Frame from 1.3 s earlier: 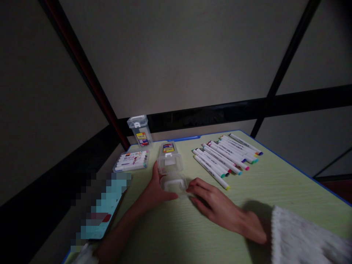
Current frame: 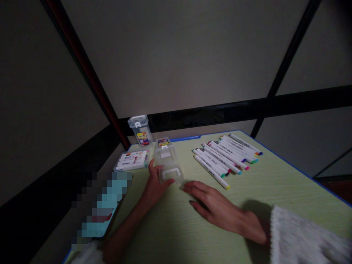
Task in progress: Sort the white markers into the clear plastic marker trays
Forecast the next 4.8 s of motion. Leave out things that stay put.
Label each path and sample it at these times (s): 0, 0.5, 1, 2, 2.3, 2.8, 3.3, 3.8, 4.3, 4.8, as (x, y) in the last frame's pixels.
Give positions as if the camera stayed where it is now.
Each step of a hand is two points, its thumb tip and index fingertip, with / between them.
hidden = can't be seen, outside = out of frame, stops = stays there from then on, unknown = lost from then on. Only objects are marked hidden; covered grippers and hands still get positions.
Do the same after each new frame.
white marker with yellow ends: (211, 172) (211, 172) (211, 172) (211, 172) (205, 172) (200, 176) (200, 175) (200, 173) (195, 174) (189, 180)
left hand: (172, 179)/(156, 159) (168, 175)/(154, 160) (165, 173)/(154, 160) (166, 177)/(163, 164) (166, 179)/(167, 167) (167, 180)/(169, 169) (168, 180)/(170, 170) (167, 180)/(170, 170) (168, 179)/(166, 163) (169, 181)/(170, 161)
right hand: (194, 203)/(182, 192) (193, 202)/(183, 194) (194, 199)/(185, 193) (202, 183)/(199, 181) (204, 184)/(196, 184) (207, 185)/(195, 183) (207, 186)/(198, 183) (210, 187)/(197, 179) (208, 191)/(194, 183) (205, 195)/(188, 189)

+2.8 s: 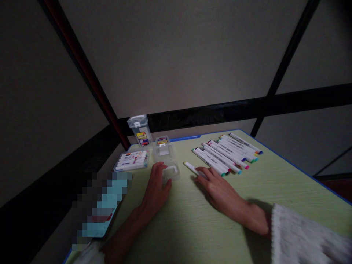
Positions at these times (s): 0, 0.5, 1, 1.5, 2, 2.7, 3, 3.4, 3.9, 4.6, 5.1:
white marker with yellow ends: (200, 175) (200, 175) (200, 173) (195, 174) (189, 180) (185, 184) (182, 181) (183, 181) (182, 181) (182, 182) (182, 184)
left hand: (167, 180)/(169, 169) (168, 180)/(170, 169) (167, 180)/(170, 169) (168, 179)/(166, 162) (170, 180)/(170, 161) (177, 181)/(176, 178) (173, 176)/(172, 175) (166, 169)/(166, 172) (169, 171)/(167, 174) (176, 181)/(171, 180) (172, 178)/(170, 179)
right hand: (207, 184)/(195, 182) (207, 186)/(198, 182) (210, 187)/(197, 178) (209, 190)/(194, 182) (205, 195)/(188, 189) (194, 194)/(191, 191) (194, 193)/(188, 186) (196, 193)/(186, 184) (196, 192)/(189, 188) (196, 192)/(193, 191) (195, 196)/(191, 192)

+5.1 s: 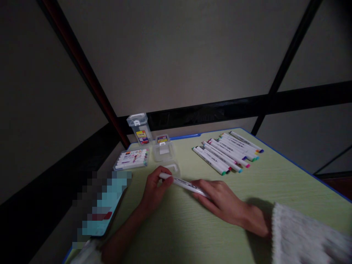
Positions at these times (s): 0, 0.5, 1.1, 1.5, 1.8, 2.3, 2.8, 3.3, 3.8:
white marker with yellow ends: (183, 184) (180, 184) (181, 189) (183, 192) (182, 193) (182, 191) stops
left hand: (173, 177)/(170, 178) (168, 171)/(163, 165) (169, 170)/(167, 162) (171, 172)/(170, 162) (172, 173)/(171, 161) (172, 174)/(171, 164) (173, 174)/(172, 164) (173, 175)/(168, 157) (174, 175)/(168, 157)
right hand: (195, 195)/(192, 191) (196, 204)/(186, 192) (198, 222)/(186, 203) (194, 233)/(185, 208) (193, 235)/(186, 209) (192, 234)/(184, 207) (192, 230)/(184, 207) (192, 223)/(184, 206) (193, 220)/(184, 205)

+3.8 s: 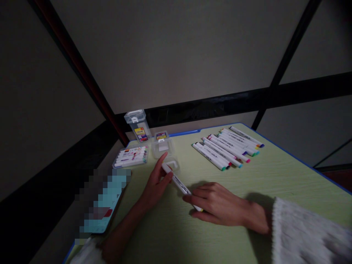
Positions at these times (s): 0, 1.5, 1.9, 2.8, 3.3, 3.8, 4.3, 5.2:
left hand: (173, 172)/(167, 153) (173, 172)/(171, 161) (173, 172)/(164, 158) (170, 171)/(165, 161) (170, 171)/(169, 162) (171, 170)/(171, 162) (169, 169)/(168, 160) (168, 170)/(162, 153)
right hand: (192, 215)/(184, 201) (193, 212)/(183, 202) (192, 212)/(183, 201) (193, 222)/(184, 206) (193, 225)/(185, 206) (194, 224)/(187, 205) (194, 220)/(186, 204) (195, 211)/(189, 199)

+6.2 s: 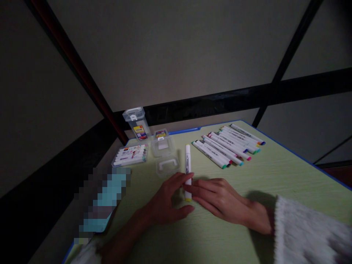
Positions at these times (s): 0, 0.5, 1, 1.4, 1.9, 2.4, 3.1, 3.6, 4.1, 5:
white marker with yellow ends: (188, 173) (187, 173) (185, 172) (186, 171) (186, 171) (181, 166) (177, 163) (177, 163) (173, 161) (172, 161)
left hand: (191, 208)/(192, 175) (192, 203)/(192, 175) (193, 202)/(192, 175) (193, 202)/(193, 175) (193, 201)/(194, 176) (185, 190)/(188, 171) (185, 188)/(184, 168) (184, 186)/(184, 167) (181, 182)/(178, 164) (179, 179)/(177, 162)
right hand: (196, 198)/(184, 191) (197, 196)/(183, 189) (196, 198)/(184, 194) (196, 201)/(186, 199) (194, 200)/(186, 198) (195, 201)/(183, 195) (195, 195)/(183, 190) stops

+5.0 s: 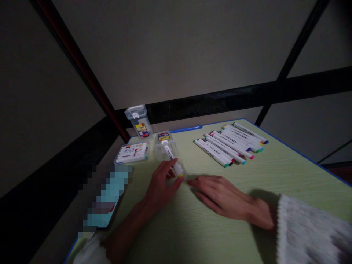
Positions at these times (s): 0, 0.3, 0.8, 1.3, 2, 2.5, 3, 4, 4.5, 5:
right hand: (198, 192)/(187, 187) (198, 194)/(187, 189) (197, 195)/(186, 190) (197, 196)/(187, 192) (197, 197)/(188, 195) (196, 198)/(190, 198) stops

